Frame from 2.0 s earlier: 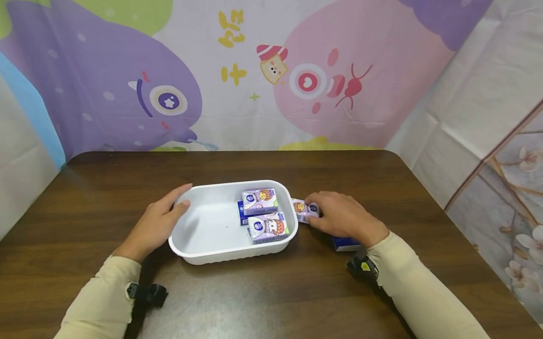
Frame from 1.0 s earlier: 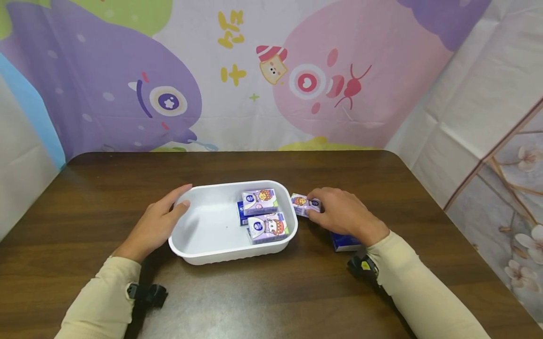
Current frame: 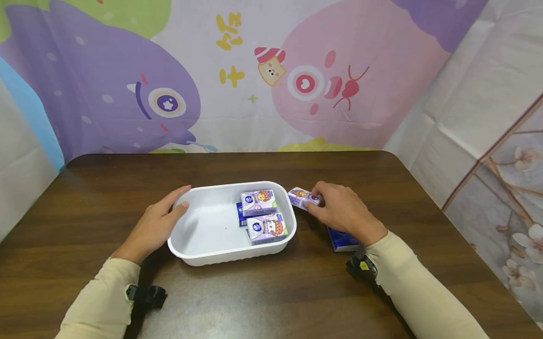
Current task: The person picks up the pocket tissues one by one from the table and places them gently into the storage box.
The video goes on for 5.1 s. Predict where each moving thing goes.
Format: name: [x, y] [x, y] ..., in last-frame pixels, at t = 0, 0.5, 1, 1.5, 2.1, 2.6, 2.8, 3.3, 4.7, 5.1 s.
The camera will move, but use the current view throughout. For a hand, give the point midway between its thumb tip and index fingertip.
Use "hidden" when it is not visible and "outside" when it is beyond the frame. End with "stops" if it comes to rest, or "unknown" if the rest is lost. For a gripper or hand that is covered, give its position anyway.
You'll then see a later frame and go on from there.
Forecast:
purple cartoon pocket tissue pack: [305, 200] [304, 196] [304, 194] [305, 190] [306, 187] [302, 187] [301, 189] [292, 196] [272, 201] [257, 209]
right hand: [304, 200] [307, 198] [307, 196] [309, 193] [311, 190] [308, 191] [307, 192] [297, 200] [279, 208] [266, 215]

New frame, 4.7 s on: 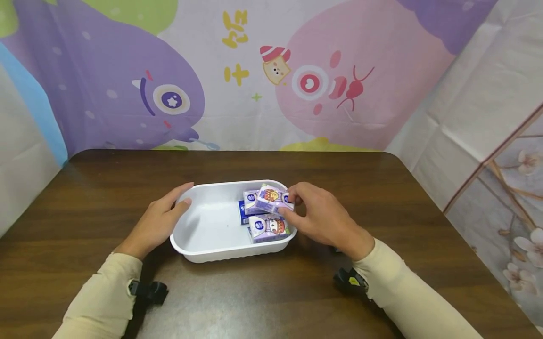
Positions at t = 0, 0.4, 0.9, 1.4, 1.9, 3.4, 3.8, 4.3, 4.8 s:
purple cartoon pocket tissue pack: [275, 200] [259, 208] [247, 213] [241, 216] [233, 220] [230, 235] [229, 240] stops
right hand: [282, 206] [268, 213] [257, 219] [252, 221] [244, 224] [238, 231] stops

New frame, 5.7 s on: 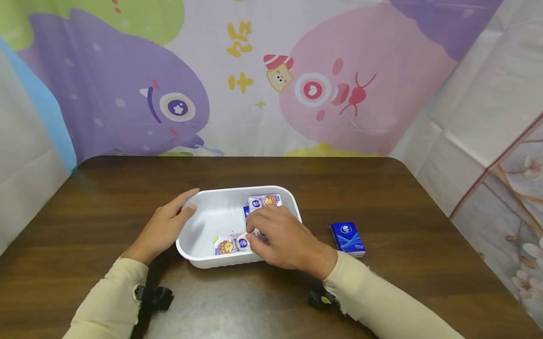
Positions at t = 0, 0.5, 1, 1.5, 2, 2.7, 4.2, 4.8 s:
right hand: [248, 232] [254, 231] [263, 231] [270, 225] [280, 222] [293, 216] [319, 206] [325, 211]

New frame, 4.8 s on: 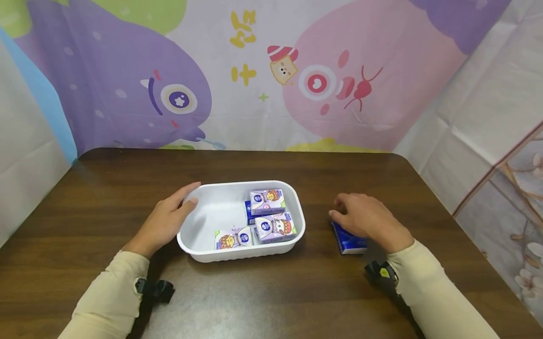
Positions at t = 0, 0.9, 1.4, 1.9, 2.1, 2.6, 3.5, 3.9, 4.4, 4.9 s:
dark blue pocket tissue pack: [350, 239] [350, 239] [349, 239] [350, 238] [349, 238] [347, 236] [343, 234] [340, 231] [339, 229] [339, 225]
right hand: [327, 208] [330, 212] [329, 216] [330, 216] [330, 216] [330, 219] [327, 218] [326, 215] [326, 212] [326, 210]

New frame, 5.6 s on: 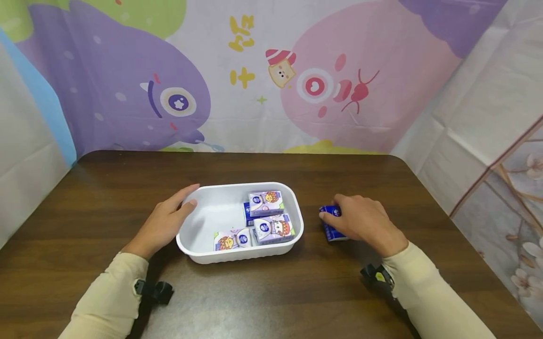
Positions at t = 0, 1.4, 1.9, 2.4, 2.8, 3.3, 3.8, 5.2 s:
dark blue pocket tissue pack: [334, 223] [317, 216] [311, 211] [308, 204] [303, 199] [291, 198] [277, 198] [238, 212]
right hand: [322, 209] [307, 202] [301, 198] [297, 194] [292, 191] [277, 192] [264, 192] [228, 206]

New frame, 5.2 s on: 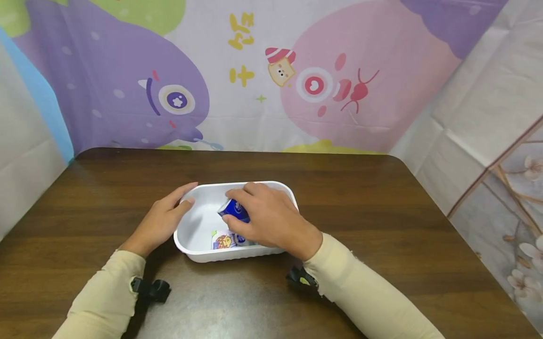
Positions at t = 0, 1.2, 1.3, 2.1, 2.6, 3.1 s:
dark blue pocket tissue pack: [236, 211] [229, 229] [228, 230] [229, 236] [231, 237] [237, 234]
right hand: [226, 205] [219, 223] [218, 224] [223, 229] [227, 227] [251, 206]

